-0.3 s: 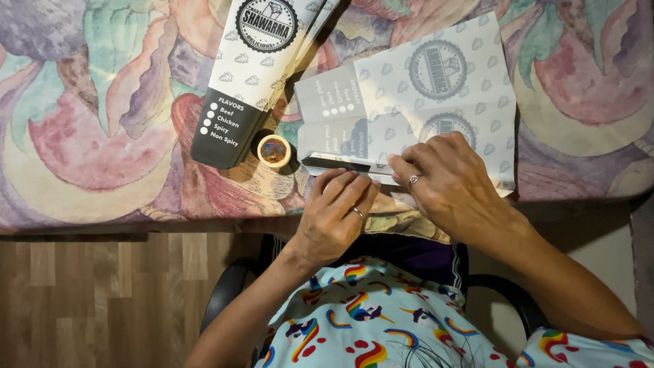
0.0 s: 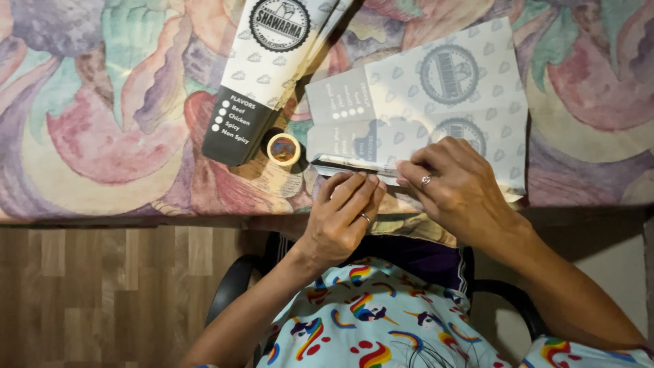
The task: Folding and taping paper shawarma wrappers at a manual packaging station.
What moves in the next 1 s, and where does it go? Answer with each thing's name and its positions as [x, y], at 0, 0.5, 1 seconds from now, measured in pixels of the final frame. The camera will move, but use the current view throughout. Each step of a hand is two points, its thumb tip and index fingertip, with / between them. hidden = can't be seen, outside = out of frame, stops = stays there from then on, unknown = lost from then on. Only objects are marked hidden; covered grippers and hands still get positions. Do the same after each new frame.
left hand: [381, 195]/[384, 190] [362, 164]/[364, 154] [354, 156]/[353, 154]
right hand: [396, 175]/[401, 171] [397, 167]/[400, 166] [418, 170]/[410, 183]

